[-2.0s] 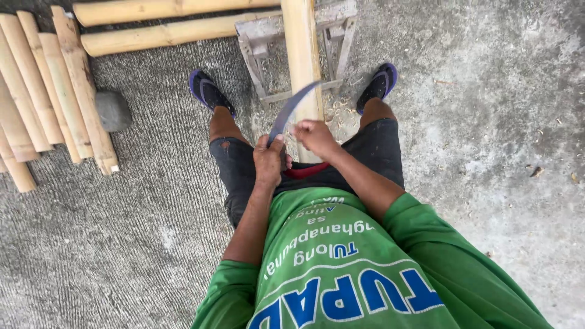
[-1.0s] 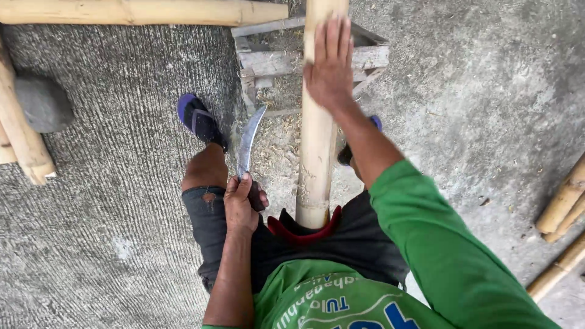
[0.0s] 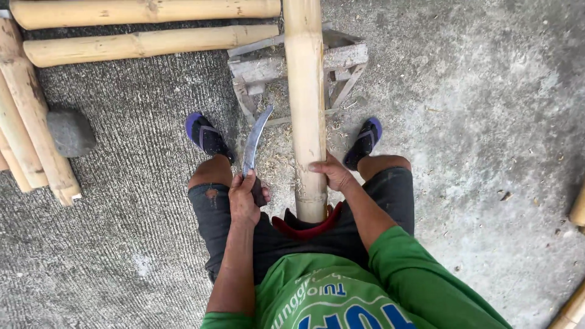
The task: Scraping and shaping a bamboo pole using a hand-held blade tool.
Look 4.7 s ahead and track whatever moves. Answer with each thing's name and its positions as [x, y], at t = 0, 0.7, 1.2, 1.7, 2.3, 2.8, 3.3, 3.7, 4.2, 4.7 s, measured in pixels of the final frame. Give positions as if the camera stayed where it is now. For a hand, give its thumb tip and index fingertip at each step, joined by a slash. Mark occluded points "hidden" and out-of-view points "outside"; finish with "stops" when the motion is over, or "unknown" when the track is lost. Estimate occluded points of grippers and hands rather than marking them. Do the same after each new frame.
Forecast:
curved metal blade knife: [252, 146] [259, 142] [263, 154] [263, 158] [291, 100] [296, 31] [294, 35] [295, 22] [296, 18] [298, 54]
thick, partly scraped bamboo pole: [307, 105] [300, 103] [306, 110] [304, 109] [302, 84] stops
left hand: [251, 170]/[252, 177] [258, 167]/[259, 173] [262, 178]/[261, 183] [261, 185]/[260, 189] [280, 115]/[273, 117] [283, 41]/[277, 44] [283, 35]/[274, 37] [282, 37]/[276, 39] [286, 39]/[276, 33] [285, 66]/[277, 63]
right hand: [309, 168]/[310, 146] [294, 161]/[321, 138] [299, 167]/[318, 148] [298, 166]/[317, 148] [321, 106]/[337, 83] [320, 26]/[324, 22] [321, 27]/[326, 17] [319, 19]/[323, 4] [321, 27]/[326, 18] [322, 53]/[327, 44]

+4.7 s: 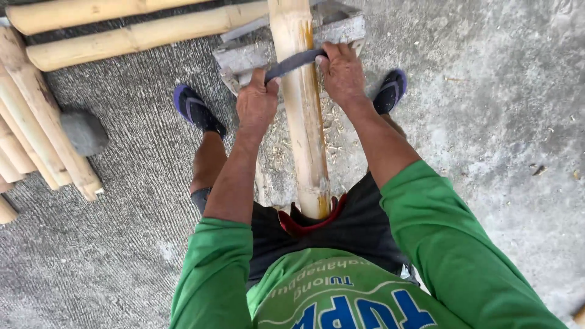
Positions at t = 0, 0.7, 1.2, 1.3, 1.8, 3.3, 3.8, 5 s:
curved metal blade knife: [291, 63] [288, 32] [290, 46] [292, 62] [295, 83] [310, 187] [297, 73] [301, 137]
left hand: [276, 79]/[267, 76] [273, 45]/[264, 46] [274, 61]/[269, 59] [279, 76]/[270, 75] [279, 100]/[272, 99] [298, 198]/[288, 196] [283, 84]/[275, 81] [290, 148]/[280, 147]
right hand: [319, 58]/[324, 46] [324, 26]/[328, 10] [320, 41]/[324, 30] [321, 59]/[325, 47] [322, 78]/[324, 65] [335, 186]/[338, 176] [331, 66]/[335, 58] [328, 136]/[333, 125]

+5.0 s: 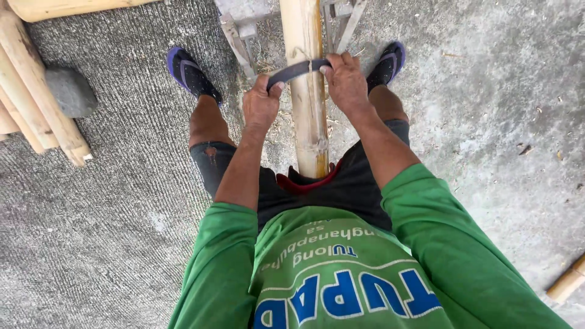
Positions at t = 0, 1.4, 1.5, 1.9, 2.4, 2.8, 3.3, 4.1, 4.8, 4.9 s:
curved metal blade knife: [293, 70] outside outside outside [287, 17] [291, 49] [302, 138] [286, 7] [295, 52] [298, 66]
left hand: [281, 82]/[271, 81] outside outside [269, 7]/[261, 10] [268, 27]/[260, 27] [273, 61]/[267, 63] [290, 147]/[280, 146] [274, 25]/[264, 26] [281, 60]/[270, 63] [283, 78]/[272, 80]
right hand: [321, 69]/[328, 57] outside outside outside [321, 17]/[324, 10] [324, 46]/[328, 36] [330, 139]/[333, 134] [325, 9]/[328, 2] [327, 49]/[331, 40] [329, 65]/[333, 57]

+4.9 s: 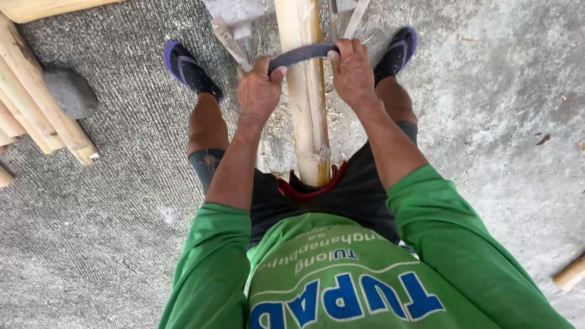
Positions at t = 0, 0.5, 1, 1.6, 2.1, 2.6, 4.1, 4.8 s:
curved metal blade knife: [298, 55] [311, 128] [308, 56] outside [294, 36] [306, 128] [293, 20] [291, 1]
left hand: [282, 69]/[271, 71] [296, 136]/[286, 134] [292, 65]/[282, 64] outside [280, 51]/[269, 52] [295, 139]/[284, 137] [275, 33]/[263, 32] [274, 14]/[263, 13]
right hand: [332, 53]/[337, 44] [340, 124]/[344, 116] [343, 53]/[346, 47] outside [328, 31]/[338, 23] [337, 127]/[343, 121] [333, 21]/[339, 4] outside

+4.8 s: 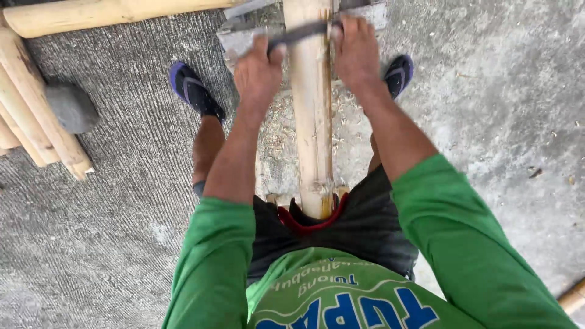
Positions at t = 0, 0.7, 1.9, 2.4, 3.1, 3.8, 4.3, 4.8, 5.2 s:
curved metal blade knife: [298, 34] [306, 101] [300, 35] [311, 137] [311, 153] [300, 2] [303, 13] [299, 12] [301, 83]
left hand: [280, 47]/[269, 45] [289, 108]/[278, 112] [286, 48]/[273, 46] [296, 146]/[285, 142] [298, 159]/[288, 157] [285, 7]/outside [287, 20]/[274, 15] [283, 26]/[271, 22] [290, 92]/[279, 93]
right hand: [337, 33]/[343, 17] [344, 109]/[351, 93] [342, 28]/[347, 12] [342, 137]/[349, 128] [340, 155]/[347, 149] outside/[351, 0] [343, 4]/[353, 4] [339, 6]/[346, 3] [338, 83]/[348, 81]

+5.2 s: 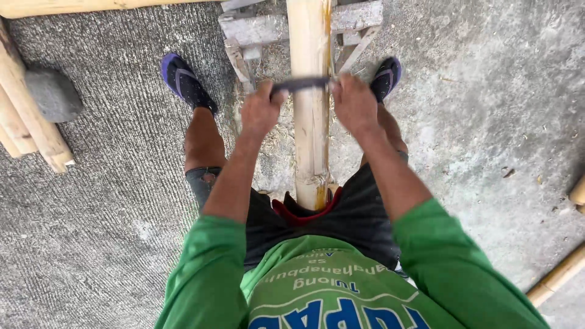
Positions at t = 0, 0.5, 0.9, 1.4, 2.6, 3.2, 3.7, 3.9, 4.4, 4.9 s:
curved metal blade knife: [298, 84] [296, 1] [299, 9] [302, 12] [310, 145] [308, 148] [287, 45] [313, 72] [312, 68] [315, 133]
left hand: [286, 92]/[276, 93] [280, 21]/[269, 26] [283, 25]/[271, 27] [285, 33]/[276, 35] [295, 154]/[284, 150] [296, 160]/[286, 154] [294, 51]/[286, 42] [295, 85]/[285, 80] [298, 82]/[287, 79] [303, 141]/[291, 139]
right hand: [334, 86]/[343, 85] [337, 14]/[344, 14] [338, 13]/[345, 10] outside [338, 145]/[345, 139] [339, 150]/[346, 141] [353, 51]/[353, 46] [346, 71]/[351, 63] [348, 61]/[355, 54] [345, 134]/[351, 129]

